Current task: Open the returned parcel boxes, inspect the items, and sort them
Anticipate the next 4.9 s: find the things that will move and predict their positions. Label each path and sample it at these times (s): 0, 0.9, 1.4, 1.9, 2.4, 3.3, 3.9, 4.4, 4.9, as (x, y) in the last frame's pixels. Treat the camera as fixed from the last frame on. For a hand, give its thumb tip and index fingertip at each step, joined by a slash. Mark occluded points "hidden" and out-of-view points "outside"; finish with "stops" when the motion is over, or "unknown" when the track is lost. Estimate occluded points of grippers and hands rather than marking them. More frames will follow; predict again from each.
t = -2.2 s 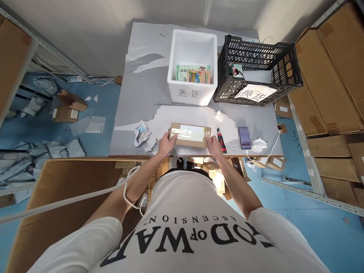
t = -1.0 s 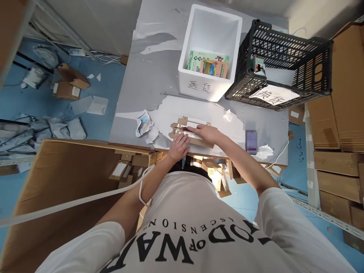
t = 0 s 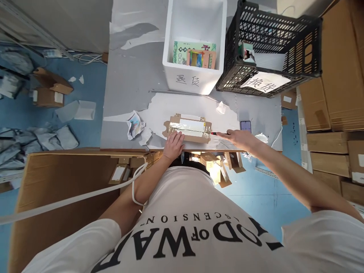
worn cardboard parcel with torn end: (188, 129) (189, 130) (185, 128) (186, 127) (228, 165) (226, 166) (221, 167) hidden hidden
crumpled printed paper: (135, 125) (135, 125) (134, 122) (163, 133) (202, 147) hidden hidden hidden hidden
left hand: (184, 145)/(185, 135) (182, 142)/(184, 136) (151, 139)/(143, 123) unknown
right hand: (232, 140)/(218, 135) (223, 131)/(228, 128) (198, 132)/(207, 124) (198, 132)/(207, 123) (241, 178)/(249, 171) (232, 179)/(236, 181) (244, 151)/(253, 147) (181, 131)/(188, 116) (101, 178)/(98, 160)

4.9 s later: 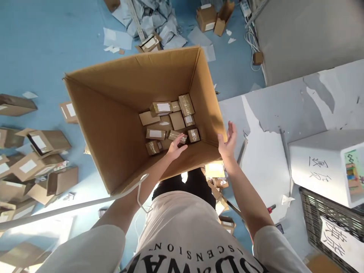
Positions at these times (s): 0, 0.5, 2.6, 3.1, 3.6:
taped cardboard parcel with white labels: (186, 105) (186, 105) (177, 125) (175, 124) (172, 118)
left hand: (187, 146)/(186, 135) (176, 132)/(172, 126) (166, 124)/(167, 126) unknown
right hand: (221, 135)/(232, 123) (194, 122)/(200, 116) (187, 116)/(183, 119) (187, 116)/(181, 120) (193, 110)/(185, 110)

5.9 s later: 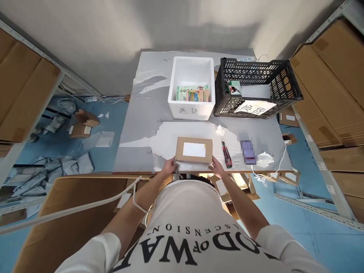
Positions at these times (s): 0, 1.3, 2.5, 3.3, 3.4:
left hand: (180, 163)/(179, 158) (177, 155)/(178, 155) (176, 158)/(177, 157) (172, 151)/(176, 150) (176, 157)/(177, 151)
right hand: (208, 163)/(209, 153) (207, 156)/(209, 154) (208, 160)/(209, 158) unknown

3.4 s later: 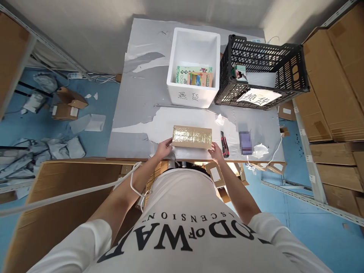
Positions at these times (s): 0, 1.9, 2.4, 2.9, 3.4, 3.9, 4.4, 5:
red and black utility knife: (224, 144) (224, 144) (224, 141) (192, 130) (189, 130) (193, 133) (229, 137) (220, 145)
left hand: (174, 145)/(175, 139) (174, 138)/(175, 143) (177, 138)/(174, 133) (186, 148)/(188, 140) (185, 149)/(188, 142) (184, 149)/(188, 142) (186, 147)/(189, 141) (193, 146)/(190, 125)

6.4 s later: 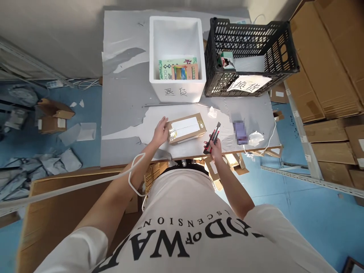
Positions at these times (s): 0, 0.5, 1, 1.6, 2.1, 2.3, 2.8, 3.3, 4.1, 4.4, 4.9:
red and black utility knife: (213, 138) (201, 124) (176, 109) (193, 142) (198, 127) (192, 113) (199, 120) (202, 125) (200, 140) (210, 138) (195, 137)
taped cardboard parcel with white labels: (187, 128) (185, 130) (180, 132) (180, 132) (182, 129) (180, 127) stops
left hand: (167, 126)/(168, 118) (168, 139)/(169, 135) (172, 153)/(172, 148) (170, 114)/(171, 112) (163, 124)/(162, 121) (161, 135)/(160, 133) (175, 138)/(165, 119) (181, 139)/(175, 119) (181, 137)/(175, 118) (179, 132)/(177, 120) (178, 145)/(178, 135)
right hand: (210, 140)/(212, 137) (206, 127)/(209, 125) (191, 115)/(194, 113) (198, 149)/(199, 148) (205, 133)/(206, 133) (202, 119)/(203, 119) (203, 131)/(205, 124) (205, 140)/(205, 128) (209, 150)/(207, 139) (214, 147)/(216, 136) (205, 133)/(209, 122)

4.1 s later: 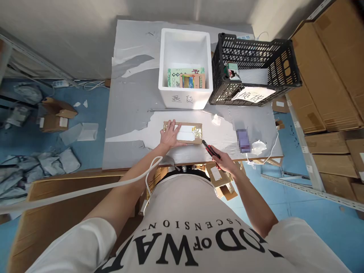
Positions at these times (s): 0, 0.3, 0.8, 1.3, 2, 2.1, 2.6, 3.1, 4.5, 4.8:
red and black utility knife: (212, 152) (217, 148) (206, 148) (192, 155) stops
left hand: (186, 144)/(181, 125) (184, 140)/(183, 128) (183, 152)/(183, 142) (182, 155)/(183, 142) (167, 145)/(168, 127) (167, 145)/(169, 128) (166, 143)/(169, 126) (179, 144)/(175, 142) (180, 130)/(183, 128) (179, 128)/(181, 125)
right hand: (213, 159)/(211, 147) (217, 155)/(219, 145) (209, 141)/(213, 131) (191, 121)/(192, 120) (188, 143)/(188, 136) (187, 145)/(186, 139) (190, 150)/(189, 149) (196, 139)/(196, 140) (191, 133)/(188, 128) (192, 126)/(189, 126)

